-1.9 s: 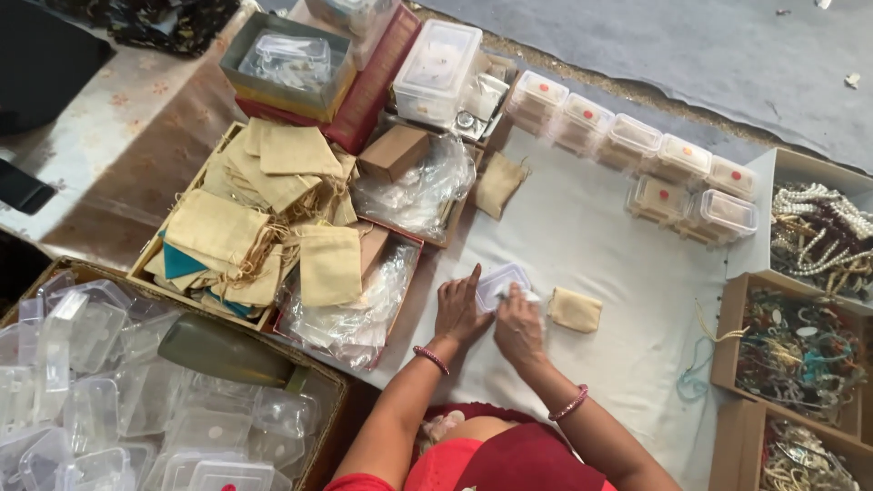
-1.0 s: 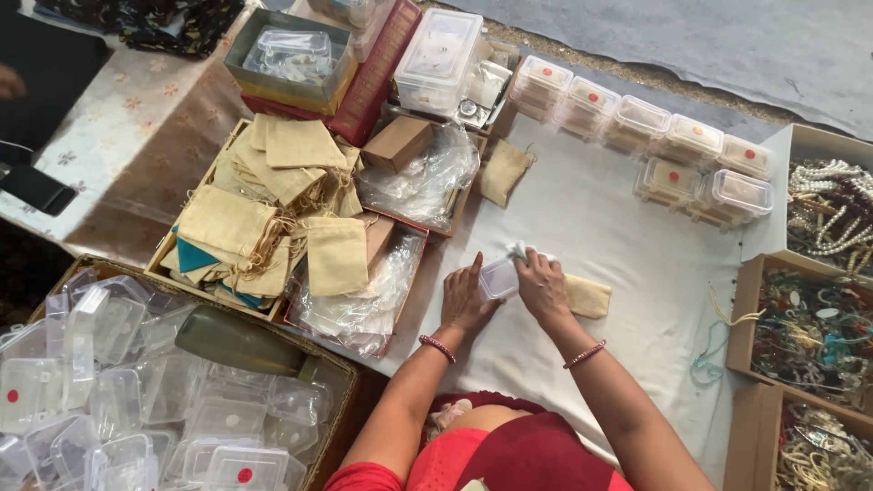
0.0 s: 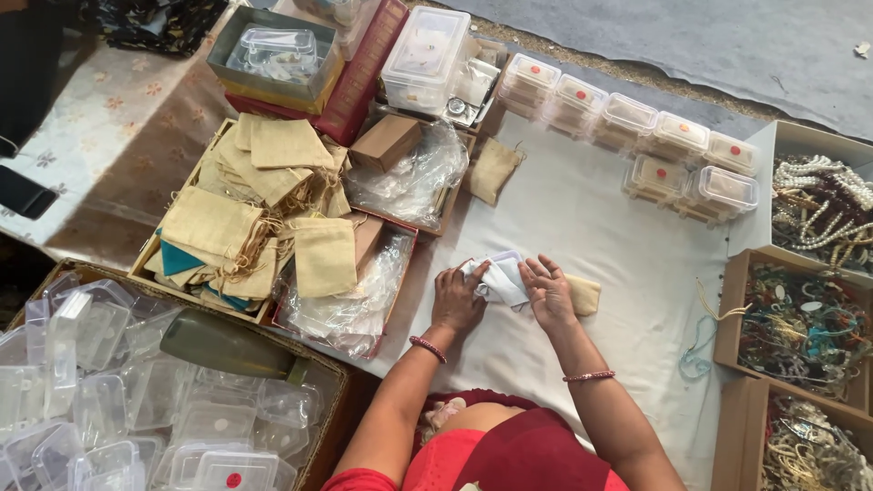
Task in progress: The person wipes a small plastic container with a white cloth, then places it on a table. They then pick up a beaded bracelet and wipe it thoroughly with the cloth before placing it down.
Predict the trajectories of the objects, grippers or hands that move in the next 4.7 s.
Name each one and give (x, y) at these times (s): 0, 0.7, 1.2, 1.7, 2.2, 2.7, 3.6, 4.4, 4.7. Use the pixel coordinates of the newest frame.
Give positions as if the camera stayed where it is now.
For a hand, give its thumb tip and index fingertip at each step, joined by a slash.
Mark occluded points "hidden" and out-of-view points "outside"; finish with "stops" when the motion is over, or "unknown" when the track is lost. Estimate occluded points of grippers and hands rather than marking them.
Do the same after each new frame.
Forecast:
small clear plastic container: (502, 265) (502, 265) (501, 264) (489, 275) (493, 276) (504, 280) stops
white wiping cloth: (501, 282) (498, 281) (501, 280) (514, 253) (519, 256) (571, 221) stops
folded beige fabric pouch: (584, 295) (584, 295) (584, 295) (584, 295) (584, 295) (575, 289) (512, 280) (500, 284) (500, 279)
left hand: (481, 298)/(486, 260) (481, 298)/(486, 260) (483, 297)/(486, 260) (486, 297)/(470, 252) (489, 297)/(470, 253) (497, 300)/(475, 274) (489, 310)/(477, 261) (495, 307)/(481, 279) (499, 315)/(491, 281)
right hand: (529, 278)/(540, 256) (530, 275)/(545, 255) (527, 273)/(541, 250) (507, 284)/(503, 257) (519, 278)/(510, 263) (565, 321)/(570, 300) (533, 287)/(525, 274) (519, 296)/(532, 277) (509, 306)/(512, 288)

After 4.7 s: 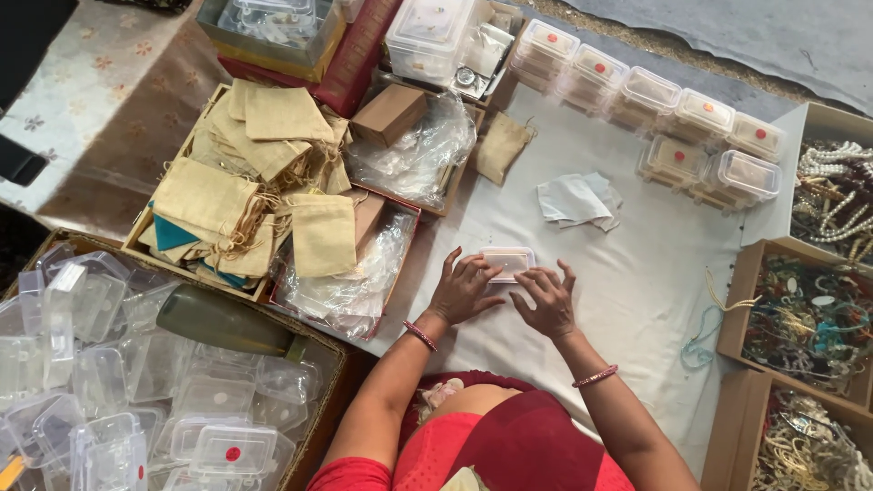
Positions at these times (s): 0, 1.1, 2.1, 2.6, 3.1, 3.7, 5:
small clear plastic container: (506, 265) (516, 272) (687, 162) (688, 161) (693, 151) stops
left hand: (503, 302)/(497, 266) (500, 290)/(489, 250) (502, 287)/(494, 271) (500, 292)/(495, 273) (502, 289)/(496, 272) (499, 290)/(494, 272) (500, 294)/(495, 264)
right hand: (513, 293)/(518, 274) (528, 291)/(528, 286) (687, 179)/(701, 166) (692, 173)/(698, 167) (601, 209)/(613, 194) (641, 199)/(659, 194) (556, 288)/(553, 269)

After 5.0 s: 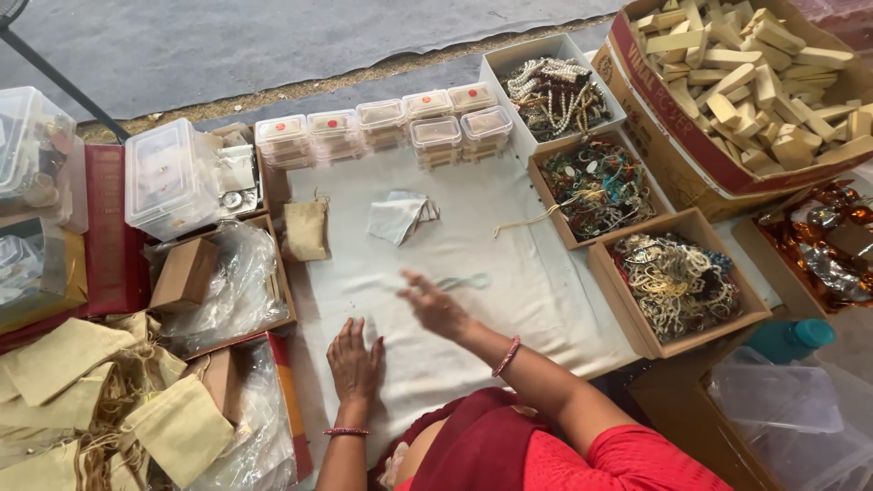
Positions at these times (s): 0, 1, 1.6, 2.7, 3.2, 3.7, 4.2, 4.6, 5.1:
white wiping cloth: (401, 217) (386, 214) (395, 240) (447, 251) (376, 297) (403, 269) (443, 251) (387, 300) (378, 307)
light blue beaded bracelet: (461, 284) (403, 296) (395, 311) (395, 305) (406, 293) (385, 313) (393, 302) (403, 295) (405, 292)
left hand: (381, 339)/(359, 319) (395, 333)/(388, 322) (389, 331)/(381, 327) (361, 327)/(358, 326) (361, 325)/(356, 323) (363, 330)/(360, 329) (358, 331)/(354, 335) stops
right hand: (417, 300)/(402, 288) (395, 245)/(377, 206) (391, 281)/(392, 267) (442, 280)/(434, 275) (400, 321)/(364, 312) (419, 293)/(390, 281) (449, 277)/(426, 263) (400, 321)/(375, 314) (395, 318)/(367, 312)

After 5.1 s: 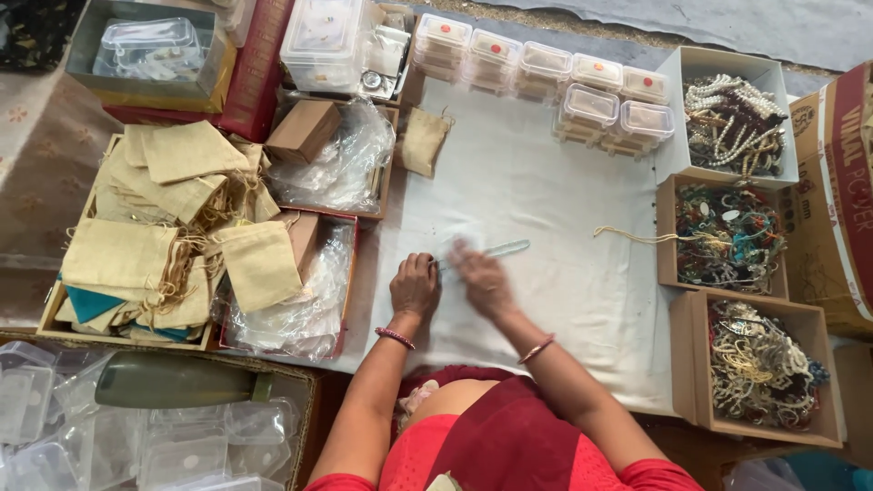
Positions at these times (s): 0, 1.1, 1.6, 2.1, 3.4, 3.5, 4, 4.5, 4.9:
white wiping cloth: (458, 252) (535, 231) (483, 244) (457, 254) (447, 246) (456, 246) (507, 229) (537, 225) (478, 242)
light blue beaded bracelet: (496, 251) (477, 256) (460, 259) (492, 257) (483, 250) (490, 250) (468, 259) (484, 253) (487, 254)
right hand: (473, 270)/(451, 252) (540, 260)/(522, 236) (494, 274)/(473, 254) (461, 288)/(443, 265) (460, 275)/(441, 253) (466, 282)/(449, 257) (508, 262)/(492, 237) (538, 256)/(523, 231) (494, 270)/(472, 249)

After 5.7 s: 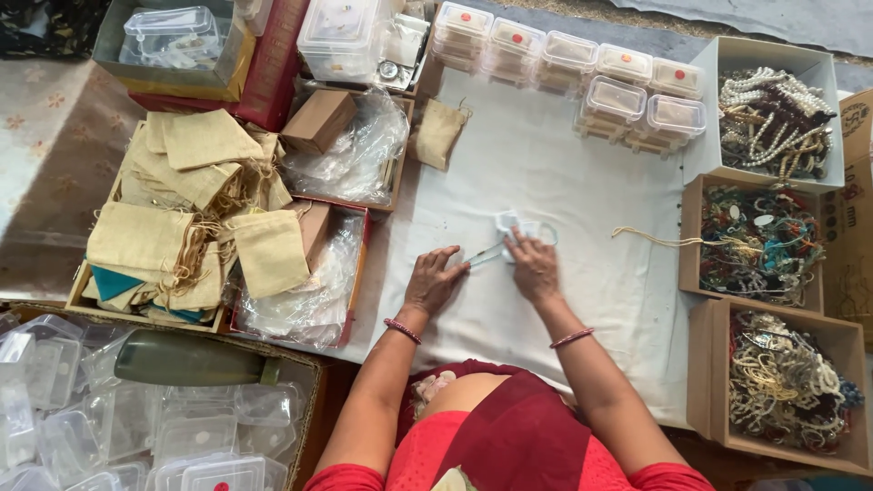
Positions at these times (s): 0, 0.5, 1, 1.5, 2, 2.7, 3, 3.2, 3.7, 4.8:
white wiping cloth: (514, 229) (478, 247) (557, 226) (499, 240) (532, 214) (553, 217) (492, 239) (544, 226) (485, 250) (567, 235)
light blue beaded bracelet: (492, 252) (521, 247) (507, 251) (471, 251) (492, 264) (496, 259) (515, 249) (496, 262) (521, 252) (507, 262)
left hand: (464, 274)/(467, 265) (472, 289)/(469, 265) (473, 286)/(473, 261) (473, 288)/(467, 271) (471, 287)/(462, 270) (471, 284)/(458, 267) (468, 281)/(456, 268) (466, 279)/(456, 270) stops
right hand: (522, 259)/(504, 239) (493, 273)/(474, 254) (553, 251)/(543, 228) (510, 265)/(494, 248) (533, 243)/(523, 221) (550, 251)/(540, 223) (503, 266)/(483, 249) (549, 254)/(534, 233) (494, 280)/(476, 261) (569, 262)/(555, 240)

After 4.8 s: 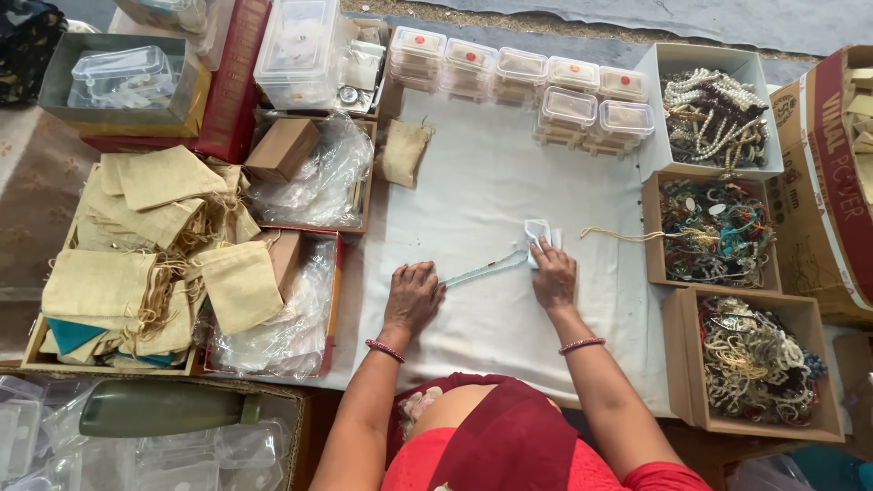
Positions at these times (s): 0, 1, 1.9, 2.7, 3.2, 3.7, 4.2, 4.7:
white wiping cloth: (542, 239) (475, 257) (485, 236) (495, 242) (461, 252) (525, 229) (481, 245) (484, 243)
light blue beaded bracelet: (486, 270) (504, 260) (464, 267) (470, 266) (504, 256) (474, 260) (458, 271) (478, 267)
left hand: (443, 288)/(434, 279) (449, 295)/(450, 286) (450, 289)/(442, 280) (450, 289)/(446, 275) (451, 291)/(444, 267) (447, 285)/(432, 266) (445, 290)/(437, 286) (445, 289)/(447, 278)
right hand: (545, 265)/(530, 245) (484, 284)/(471, 277) (470, 275)/(475, 244) (499, 275)/(487, 251) (473, 287)/(461, 264) (523, 258)/(517, 237) (494, 273)/(477, 257) (496, 271)/(483, 259)

